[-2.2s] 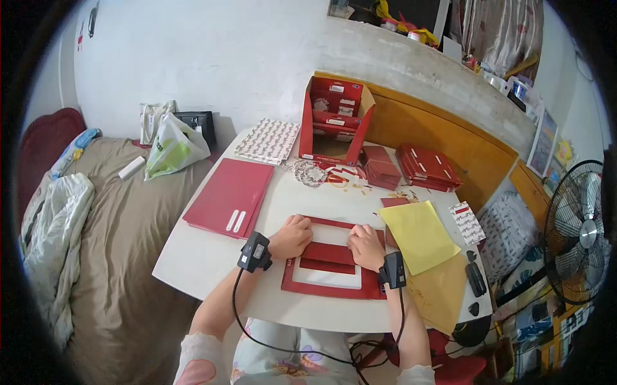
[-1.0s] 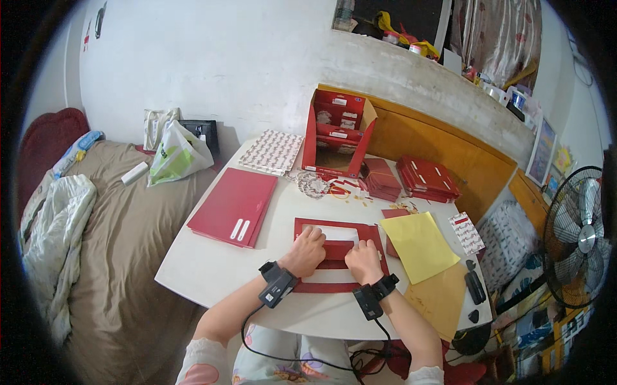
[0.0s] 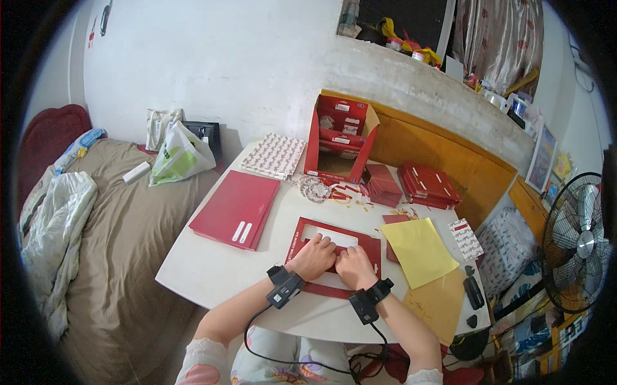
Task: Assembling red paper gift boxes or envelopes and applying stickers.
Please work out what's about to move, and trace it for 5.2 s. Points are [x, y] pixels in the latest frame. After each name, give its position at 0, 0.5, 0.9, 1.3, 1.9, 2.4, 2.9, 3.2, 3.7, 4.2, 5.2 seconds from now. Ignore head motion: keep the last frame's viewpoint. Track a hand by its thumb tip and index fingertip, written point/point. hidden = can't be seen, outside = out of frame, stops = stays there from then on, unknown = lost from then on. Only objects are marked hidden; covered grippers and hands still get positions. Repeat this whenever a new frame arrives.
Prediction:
red cardboard panel with window cutouts: [334, 257] [332, 259] [329, 259] [331, 256] [333, 256] [332, 245] stops
red card sheet with white back: [236, 208] [236, 208] [236, 208] [236, 208] [236, 208] [239, 205] [242, 209] [268, 189] [347, 208] [351, 270] [347, 295]
left hand: [330, 260]/[327, 258] [322, 262]/[321, 259] [304, 250]/[305, 247] [305, 252]/[306, 246] [261, 217]/[240, 206] [265, 221]/[247, 214] [271, 219]/[264, 223] [272, 210]/[270, 207] [293, 209]/[295, 216] [333, 250]/[336, 243] [331, 260]/[342, 252]
right hand: [343, 265]/[345, 265] [342, 267]/[343, 265] [346, 269]/[347, 266] [348, 266]/[352, 263] [343, 266]/[344, 252] [337, 252]/[345, 249] [341, 254]/[346, 250] [345, 252]/[350, 247] [377, 231]/[378, 224] [373, 259]/[369, 249] [377, 270]/[370, 261]

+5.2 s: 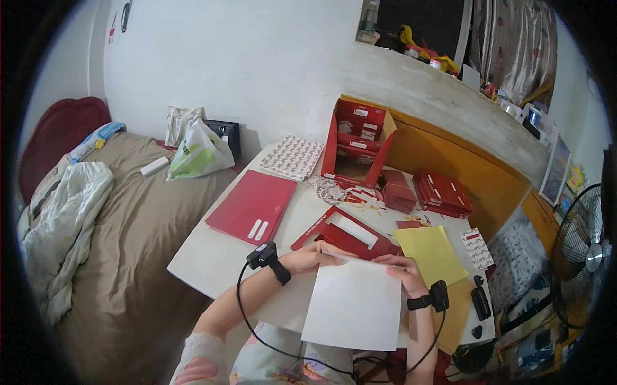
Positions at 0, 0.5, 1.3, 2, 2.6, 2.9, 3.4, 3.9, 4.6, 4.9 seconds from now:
red card sheet with white back: [355, 294] [358, 305] [350, 313] [346, 320] [342, 324] [343, 325] [343, 325] [348, 320] [355, 313] [354, 315]
left hand: [341, 261]/[354, 253] [339, 265]/[359, 270] [357, 284]/[351, 300] [357, 287]/[353, 299] [356, 288]/[347, 304] [356, 288]/[345, 304] [358, 287]/[347, 304] [357, 286]/[350, 303] [357, 277]/[353, 295] [355, 282]/[352, 298]
right hand: [387, 273]/[380, 264] [392, 271]/[382, 278] [378, 265]/[366, 266] [366, 279]/[362, 283] [360, 282]/[356, 286] [360, 283]/[356, 288] [361, 282]/[356, 288] [368, 277]/[363, 283] [374, 270]/[371, 275] [375, 270]/[371, 274]

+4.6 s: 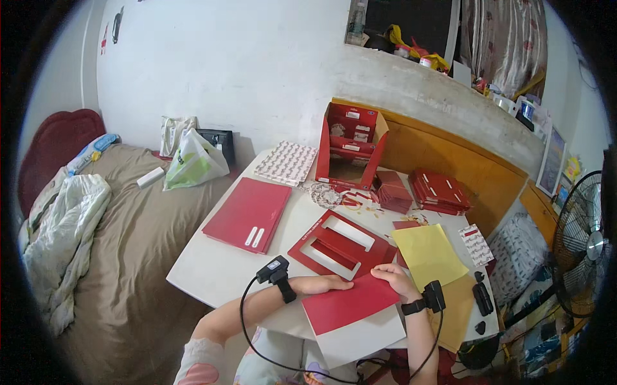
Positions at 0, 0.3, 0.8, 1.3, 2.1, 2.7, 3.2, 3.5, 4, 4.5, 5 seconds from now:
red card sheet with white back: [354, 316] [354, 317] [356, 311] [355, 311] [356, 311] [356, 306] [363, 301] [366, 299] [357, 309] [342, 319] [341, 316]
left hand: [355, 279]/[353, 298] [354, 284]/[352, 301] [351, 279]/[354, 288] [350, 283]/[350, 297] [347, 283]/[351, 292] [340, 275]/[334, 292] [335, 271]/[324, 294] [333, 266]/[324, 291] [336, 264]/[335, 284] [349, 283]/[348, 296] [350, 280]/[347, 296]
right hand: [373, 272]/[369, 277] [373, 272]/[370, 276] [378, 266]/[374, 271] [376, 266]/[371, 270] [378, 264]/[374, 269] [381, 261]/[376, 265] [387, 258]/[382, 260] [391, 255]/[385, 259] [380, 262]/[375, 266] [359, 273]/[355, 279] [359, 272]/[355, 277]

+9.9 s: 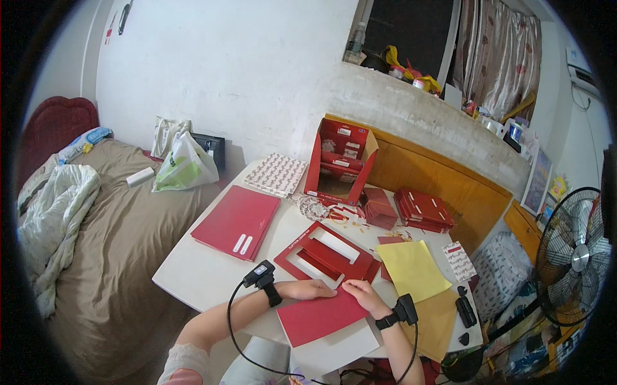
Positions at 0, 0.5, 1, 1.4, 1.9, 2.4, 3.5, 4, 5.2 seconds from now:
red card sheet with white back: [328, 325] [328, 326] [328, 325] [327, 327] [337, 322] [347, 316] [354, 286] [350, 285] [344, 270]
left hand: [336, 293]/[334, 306] [335, 292]/[335, 305] [337, 292]/[336, 305] [335, 295]/[330, 308] [334, 291]/[332, 306] [328, 284]/[324, 301] [321, 264]/[329, 281] [329, 292]/[338, 283] [328, 267]/[334, 257]
right hand: [344, 285]/[340, 289] [344, 285]/[340, 291] [345, 284]/[340, 290] [346, 287]/[342, 293] [357, 279]/[354, 282] [370, 272]/[364, 276] [391, 261]/[382, 261] [393, 261]/[383, 260] [366, 279]/[369, 263]

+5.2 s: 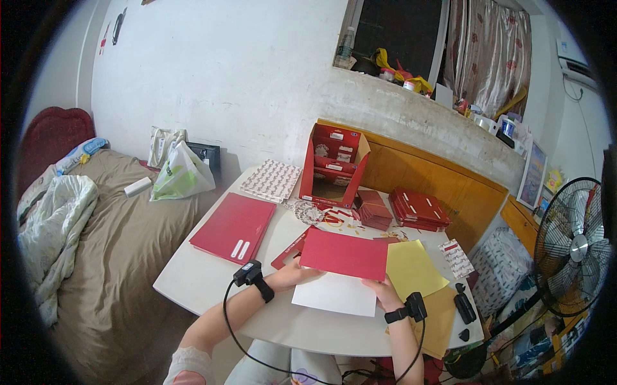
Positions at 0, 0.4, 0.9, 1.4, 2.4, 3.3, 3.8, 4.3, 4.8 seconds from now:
red card sheet with white back: [340, 271] [341, 289] [329, 314] [324, 317] [347, 259] [345, 263] [341, 279] [350, 279] [327, 315]
left hand: [324, 269]/[330, 259] [315, 276]/[325, 267] [319, 273]/[333, 299] [330, 298]/[333, 308] [310, 246]/[327, 253] [309, 245]/[312, 248] [317, 255]/[316, 266] [316, 250]/[316, 260] [323, 275]/[333, 299]
right hand: [363, 279]/[365, 264] [366, 280]/[360, 269] [354, 294]/[341, 293] [344, 295]/[332, 293] [367, 273]/[373, 259] [371, 274]/[373, 260] [381, 269]/[382, 258] [387, 266]/[390, 259] [351, 292]/[347, 285]

